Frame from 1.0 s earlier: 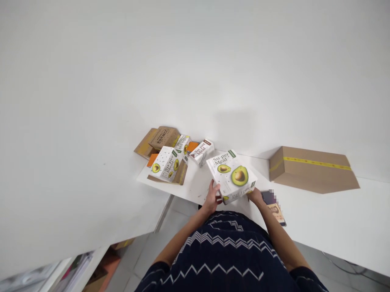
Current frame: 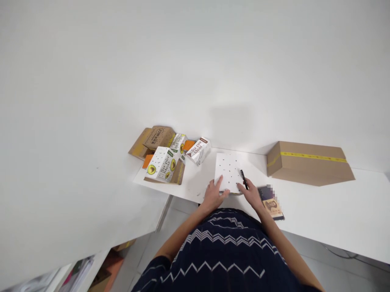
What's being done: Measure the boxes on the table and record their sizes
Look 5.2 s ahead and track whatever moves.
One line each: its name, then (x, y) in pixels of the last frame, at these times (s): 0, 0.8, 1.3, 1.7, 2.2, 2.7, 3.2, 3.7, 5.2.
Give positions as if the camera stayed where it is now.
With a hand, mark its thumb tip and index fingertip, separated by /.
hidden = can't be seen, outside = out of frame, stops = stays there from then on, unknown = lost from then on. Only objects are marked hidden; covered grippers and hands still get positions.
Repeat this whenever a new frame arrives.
large white avocado-print box: (229, 173) (229, 173) (224, 170) (226, 174) (227, 174) (227, 174) (232, 178) stops
black pen: (244, 179) (245, 179) (247, 179) (246, 179) (245, 180) (248, 182) (265, 174) (268, 165) (262, 169)
left hand: (228, 191)/(221, 176) (224, 184)/(216, 175) (226, 184)/(221, 176) (219, 184)/(213, 175) (217, 182)/(214, 176) (236, 193)/(231, 180) (236, 199)/(236, 188) (244, 188)/(244, 175) (245, 189)/(243, 177)
right hand: (239, 184)/(240, 180) (239, 183)/(241, 177) (241, 182)/(241, 180) (240, 181)/(240, 181) (240, 182)/(241, 182) (241, 183)/(242, 185) (256, 174)/(255, 174) (261, 160)/(255, 158) (253, 164)/(251, 165)

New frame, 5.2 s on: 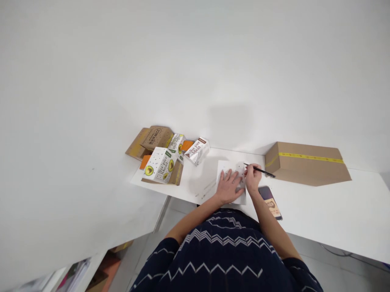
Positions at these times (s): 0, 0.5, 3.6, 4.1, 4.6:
large white avocado-print box: (232, 180) (232, 180) hidden hidden (226, 172)
black pen: (260, 170) (250, 182) (254, 181) stops
smartphone with picture case: (271, 204) (271, 204) (238, 181) (238, 181) (245, 182)
right hand: (251, 165)/(250, 166) (245, 186)/(248, 187) (244, 175)/(230, 172) (244, 175)/(231, 172) (252, 176)/(239, 172)

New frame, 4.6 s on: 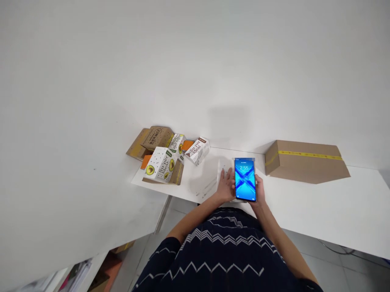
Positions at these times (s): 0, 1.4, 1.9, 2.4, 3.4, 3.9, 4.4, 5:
large white avocado-print box: (227, 170) (221, 177) (247, 155) (257, 155) stops
small white chocolate-print box: (197, 150) (197, 150) (197, 150) (197, 150) (218, 174) (219, 174) (222, 178) (226, 179)
smartphone with picture case: (245, 179) (268, 196) stops
left hand: (239, 185)/(241, 173) (214, 188)/(212, 193) (232, 162)/(229, 157) (230, 162)/(230, 156) (221, 190)/(210, 174) (225, 185)/(211, 172) (223, 190)/(216, 175) (217, 194)/(213, 180)
right hand: (252, 174)/(240, 171) (238, 167)/(240, 163) (264, 165)/(268, 162) (244, 183)/(246, 181) (239, 182)/(239, 184) (225, 177)/(223, 175) (235, 173)/(232, 172) (239, 172)/(237, 171)

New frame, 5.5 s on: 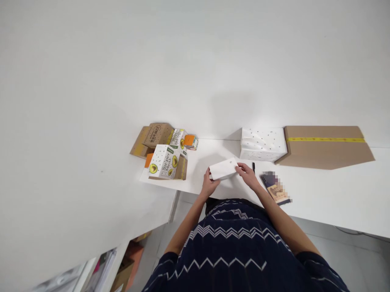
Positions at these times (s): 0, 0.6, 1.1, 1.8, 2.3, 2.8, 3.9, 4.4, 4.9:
black pen: (254, 169) (254, 169) (254, 169) (254, 169) (254, 169) (254, 174) (237, 165) (234, 166) (233, 168)
left hand: (220, 180)/(210, 167) (217, 181)/(212, 168) (210, 173)/(213, 175) (209, 169)/(213, 169) (211, 166)/(208, 162) (225, 175)/(216, 157) (230, 175)/(230, 170) stops
right hand: (236, 167)/(235, 165) (237, 171)/(236, 169) (235, 170)/(235, 170) (242, 165)/(238, 167) (242, 168)/(239, 169) (254, 179)/(255, 178) (232, 161)/(232, 159) (230, 163)/(229, 163) (230, 163)/(229, 164)

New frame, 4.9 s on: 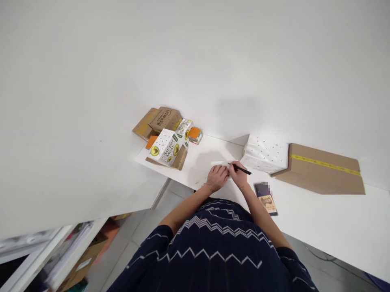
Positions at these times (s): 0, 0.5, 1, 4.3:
black pen: (239, 169) (239, 168) (238, 168) (250, 182)
smartphone with picture case: (266, 199) (266, 199) (266, 199) (231, 180)
right hand: (232, 165)/(230, 166) (231, 165)/(229, 166) (231, 165)/(229, 166) (239, 173)/(224, 171)

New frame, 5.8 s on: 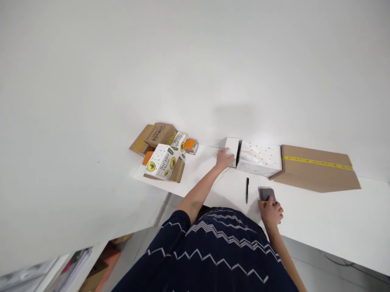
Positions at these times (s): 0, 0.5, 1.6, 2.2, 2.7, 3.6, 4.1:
slim white avocado-print box: (163, 161) (163, 161) (166, 161) (209, 171) (215, 177) (217, 181) (220, 189)
left hand: (233, 155)/(228, 149) (184, 160)/(179, 154) (165, 167)/(153, 160) (204, 177)/(198, 162) (210, 186)/(200, 168) (206, 184)/(204, 179) (209, 190)/(206, 189)
right hand: (262, 200)/(271, 197) (261, 200)/(271, 197) (261, 201)/(272, 197) (262, 201)/(272, 196) (264, 196)/(274, 192) (230, 182)/(228, 177) (234, 186)/(233, 189)

